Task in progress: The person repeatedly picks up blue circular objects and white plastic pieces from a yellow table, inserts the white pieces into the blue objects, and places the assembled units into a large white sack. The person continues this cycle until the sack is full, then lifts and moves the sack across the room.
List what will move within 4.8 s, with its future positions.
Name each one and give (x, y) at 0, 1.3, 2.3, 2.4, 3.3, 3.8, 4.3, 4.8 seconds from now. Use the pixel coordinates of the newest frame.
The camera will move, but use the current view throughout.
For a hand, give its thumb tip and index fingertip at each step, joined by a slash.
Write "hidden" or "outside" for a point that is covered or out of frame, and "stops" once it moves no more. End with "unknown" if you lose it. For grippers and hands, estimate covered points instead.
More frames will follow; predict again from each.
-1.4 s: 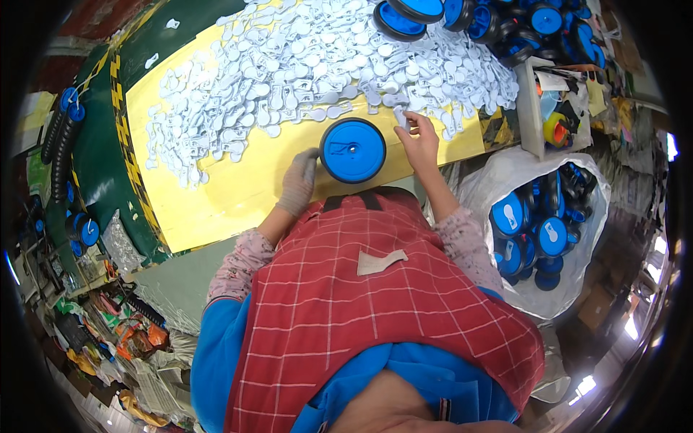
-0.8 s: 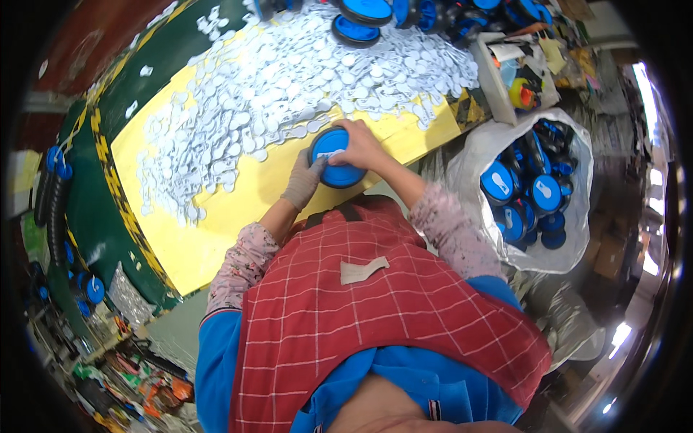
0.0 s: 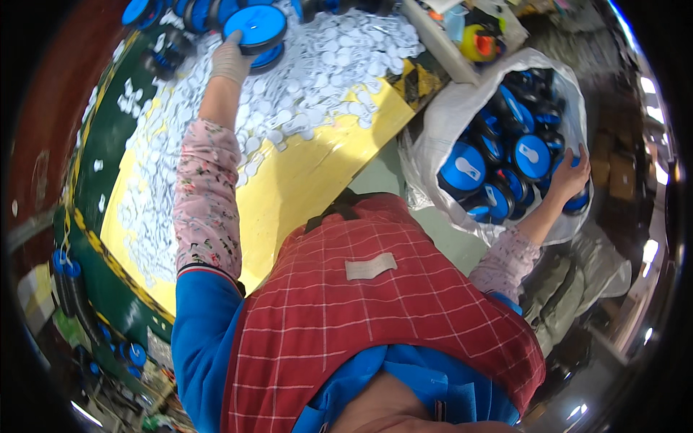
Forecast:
blue and black double wheel: (257, 35) (280, 209) (271, 205) (276, 208) (283, 194) (276, 204) (515, 157) hidden
white plastic piece: hidden (345, 146) (279, 189) (290, 200) hidden hidden hidden hidden
white plastic piece: hidden hidden hidden hidden (334, 139) (291, 185) hidden hidden
left hand: (260, 50)/(242, 31) (271, 182)/(265, 167) (268, 194)/(269, 185) (281, 205)/(274, 189) (269, 182)/(270, 176) (285, 189)/(277, 177) (264, 172)/(267, 165) (215, 101)/(201, 92)
right hand: (569, 146)/(581, 141) (356, 145)/(343, 137) (282, 185)/(276, 158) (312, 145)/(306, 133) (340, 150)/(336, 130) (290, 189)/(280, 156) (529, 145)/(547, 130) (494, 29)/(497, 15)

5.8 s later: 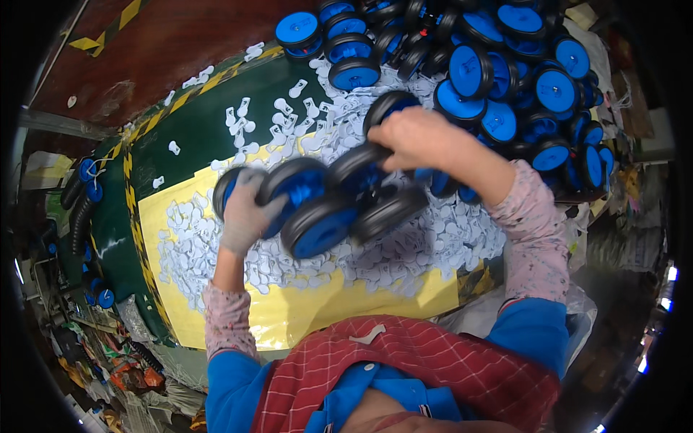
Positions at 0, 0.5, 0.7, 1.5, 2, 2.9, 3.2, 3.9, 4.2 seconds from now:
blue and black double wheel: (265, 195) (250, 261) (267, 306) (342, 309) (341, 316) (343, 297) (341, 303) (334, 301) (437, 345)
blue and black double wheel: (316, 216) (308, 250) (315, 250) stops
blue and black double wheel: (376, 192) (356, 238) stops
blue and black double wheel: (398, 121) (382, 182) (382, 188) stops
white plastic piece: hidden hidden hidden (350, 322) (330, 318) hidden hidden hidden hidden
white plastic piece: hidden hidden hidden hidden hidden hidden (381, 259) (324, 304) hidden
left hand: (284, 199)/(272, 180) (260, 261)/(241, 245) (253, 317)/(240, 299) (308, 286)/(312, 274) (325, 304)/(340, 299) (316, 313)/(325, 304) (311, 301)/(318, 292) (319, 304)/(322, 290) (325, 305)/(321, 284)
right hand: (392, 162)/(389, 149) (385, 211)/(381, 192) (394, 274)/(398, 268) (353, 331)/(355, 319) (332, 328)/(333, 320) (378, 260)/(377, 251) (380, 265)/(380, 253) (323, 314)/(337, 281) (425, 347)/(442, 338)

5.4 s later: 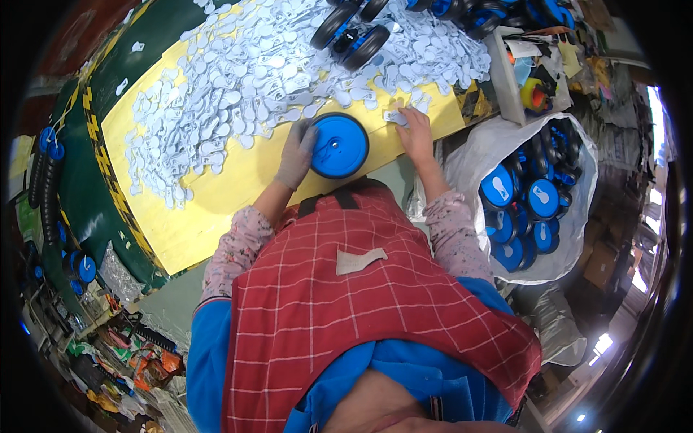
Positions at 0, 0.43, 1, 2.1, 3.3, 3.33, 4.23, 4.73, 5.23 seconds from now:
blue and black double wheel: (338, 145) (337, 145) (334, 144) (338, 140) (536, 182) stops
blue and black double wheel: (351, 38) (351, 38) (351, 38) (351, 38) (333, 152) (334, 153) (343, 150) (345, 153) (336, 140)
white plastic piece: (395, 117) (340, 140) (329, 145) hidden hidden hidden hidden hidden hidden
white plastic piece: hidden hidden hidden (332, 134) (539, 184) stops
white plastic piece: hidden hidden hidden hidden (406, 104) (403, 105) (328, 149) (339, 152) hidden
left hand: (315, 128)/(313, 121) (306, 139)/(319, 134) (318, 142)/(317, 137) (322, 132)/(326, 126) (309, 140)/(312, 135) (310, 140)/(312, 136) (317, 137)/(323, 130) (330, 152)/(327, 142) (305, 163)/(307, 147)
right hand: (398, 126)/(403, 109) (351, 151)/(350, 135) (332, 132)/(338, 110) (331, 139)/(347, 102) (399, 108)/(411, 100) (398, 109)/(409, 101) (334, 160)/(334, 147) (344, 126)/(344, 111) (389, 113)/(379, 108)

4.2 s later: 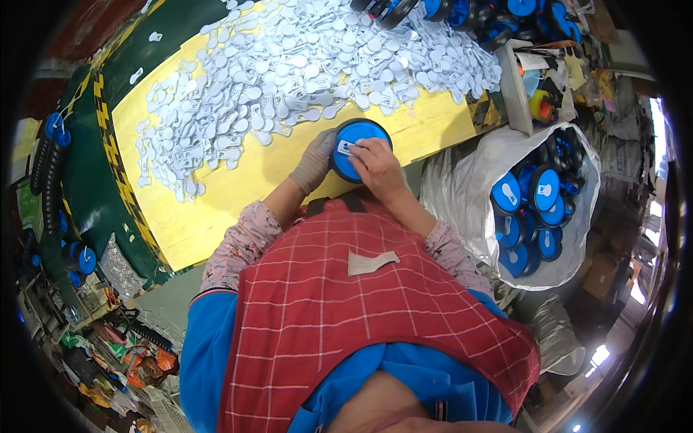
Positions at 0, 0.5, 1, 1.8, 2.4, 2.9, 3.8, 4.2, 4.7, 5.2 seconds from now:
blue and black double wheel: (361, 150) (362, 153) (353, 140) (359, 136) (348, 143) (352, 144) (346, 146) (339, 137) (352, 142) (604, 203)
white plastic piece: hidden hidden (395, 115) (425, 133) hidden hidden hidden hidden hidden hidden
white plastic piece: hidden hidden hidden hidden (398, 103) (390, 107) (343, 142) (336, 125) (349, 137) (476, 149)
left hand: (336, 137)/(341, 130) (348, 152)/(345, 142) (321, 163)/(323, 146) (331, 118)/(346, 119) (319, 131)/(328, 132) (322, 130)/(333, 133) (328, 143)/(327, 133) (325, 173)/(336, 161) (327, 148)/(322, 146) (564, 191)/(578, 155)
right hand: (353, 159)/(354, 146) (362, 128)/(362, 113) (404, 118)/(395, 112) (422, 140)/(428, 129) (400, 110)/(405, 105) (395, 120)/(395, 108) (336, 150)/(347, 112) (391, 144)/(390, 136) (395, 124)/(396, 116) (400, 150)/(402, 140)

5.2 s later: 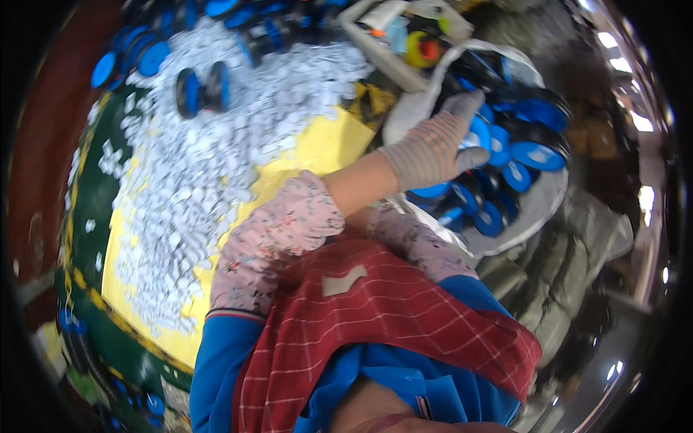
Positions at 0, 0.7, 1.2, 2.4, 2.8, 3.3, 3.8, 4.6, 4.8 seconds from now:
blue and black double wheel: (538, 132) (519, 112) hidden hidden hidden hidden hidden hidden hidden
blue and black double wheel: (202, 90) (230, 140) (275, 223) (266, 223) (273, 224) (268, 215) (281, 209) (513, 108) hidden
white plastic piece: (340, 193) (536, 104) hidden hidden hidden hidden hidden hidden hidden
white plastic piece: (298, 178) (304, 182) (266, 236) hidden hidden hidden hidden hidden hidden
white plastic piece: hidden hidden hidden (252, 178) (261, 165) (260, 222) (270, 214) hidden hidden
left hand: (474, 158)/(471, 100) (223, 147)/(209, 132) (248, 221)/(254, 212) (282, 250)/(270, 235) (279, 249)/(269, 239) (251, 223)/(254, 212) (267, 219)/(263, 207) (269, 42)/(238, 37) (251, 43)/(228, 44)
right hand: (313, 202)/(309, 191) (308, 188)/(304, 173) (281, 239)/(269, 232) (257, 187)/(252, 183) (267, 169)/(256, 163) (268, 227)/(256, 212) (275, 224)/(269, 186) (506, 110)/(513, 98) (397, 34)/(391, 18)

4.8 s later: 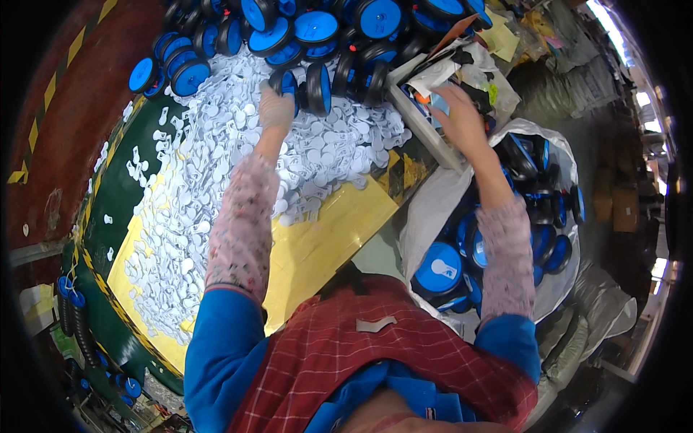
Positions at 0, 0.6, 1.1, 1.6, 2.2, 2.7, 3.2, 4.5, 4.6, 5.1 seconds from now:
blue and black double wheel: (301, 90) (267, 306) (274, 278) (273, 283) (277, 292) (274, 298) (275, 292) (272, 288) (272, 284) (554, 220)
blue and black double wheel: (361, 79) (305, 92) (224, 156) stops
blue and black double wheel: hidden (339, 52) (283, 149) stops
white plastic piece: hidden hidden hidden (329, 190) (320, 244) (268, 298) (274, 287) hidden hidden hidden
left hand: (290, 90)/(268, 84) (255, 300)/(255, 290) (253, 278)/(246, 270) (257, 279)/(257, 267) (257, 274)/(257, 265) (259, 286)/(268, 275) (270, 290)/(268, 279) (262, 283)/(260, 270) (260, 282)/(258, 269) (260, 175)/(261, 172)
right hand: (441, 111)/(437, 91) (340, 100)/(323, 85) (246, 138)/(248, 119) (329, 195)/(332, 183) (330, 242)/(322, 236) (281, 303)/(272, 297) (276, 282)/(271, 253) (270, 290)/(262, 254) (268, 288)/(259, 251) (526, 208)/(544, 196)

